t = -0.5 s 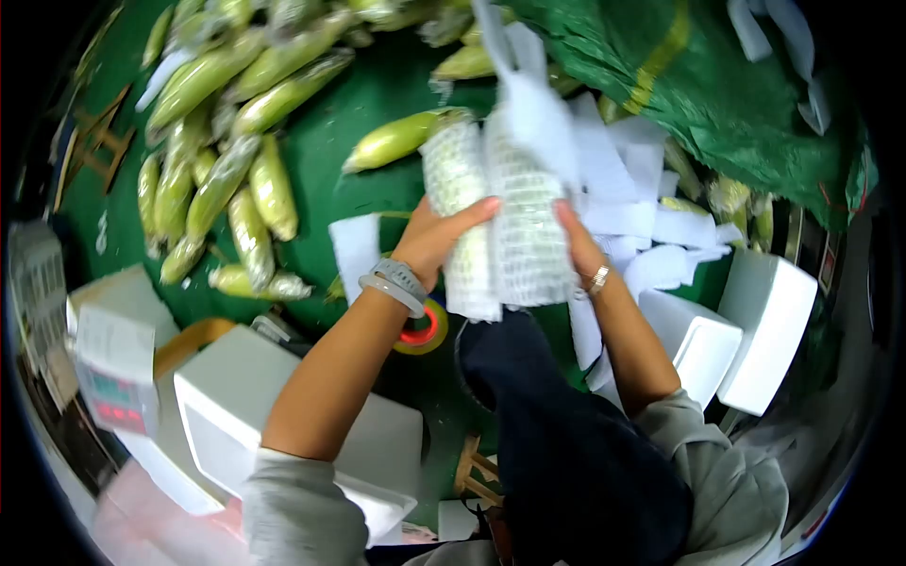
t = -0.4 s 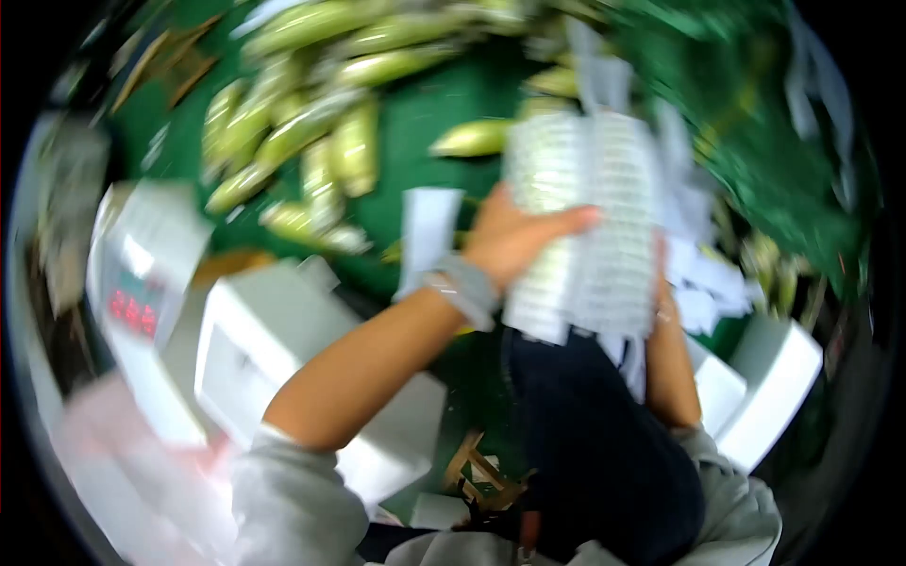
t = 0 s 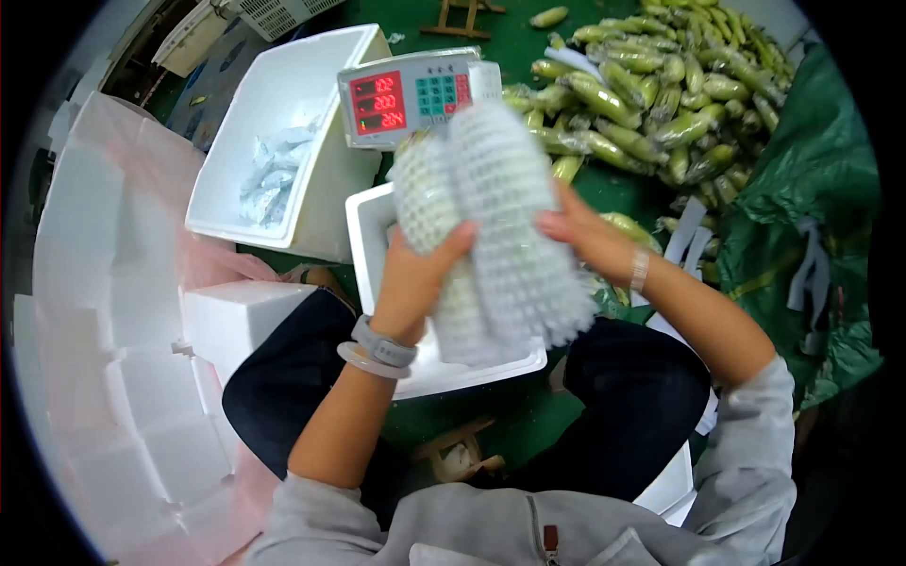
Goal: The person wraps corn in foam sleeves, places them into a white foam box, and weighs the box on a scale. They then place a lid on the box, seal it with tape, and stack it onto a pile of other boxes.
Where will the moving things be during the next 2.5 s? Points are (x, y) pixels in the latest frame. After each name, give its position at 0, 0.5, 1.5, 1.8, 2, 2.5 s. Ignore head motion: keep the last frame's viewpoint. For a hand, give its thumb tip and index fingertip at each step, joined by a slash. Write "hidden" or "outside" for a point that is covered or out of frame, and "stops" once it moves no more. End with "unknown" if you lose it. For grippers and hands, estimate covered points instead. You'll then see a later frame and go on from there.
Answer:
bunch of corn in white foam net sleeves: (486, 233) (410, 259) (391, 291) (411, 273) (423, 257) (434, 254)
left hand: (475, 230)/(458, 202) (421, 302)/(390, 270) (328, 414)/(335, 413) (415, 352)/(383, 321) (425, 322)/(398, 286) (433, 289)/(385, 247)
right hand: (530, 223)/(540, 172) (429, 266)/(466, 230) (439, 336)/(436, 307) (425, 291)/(414, 255) (424, 273)/(413, 240) (429, 278)/(447, 226)

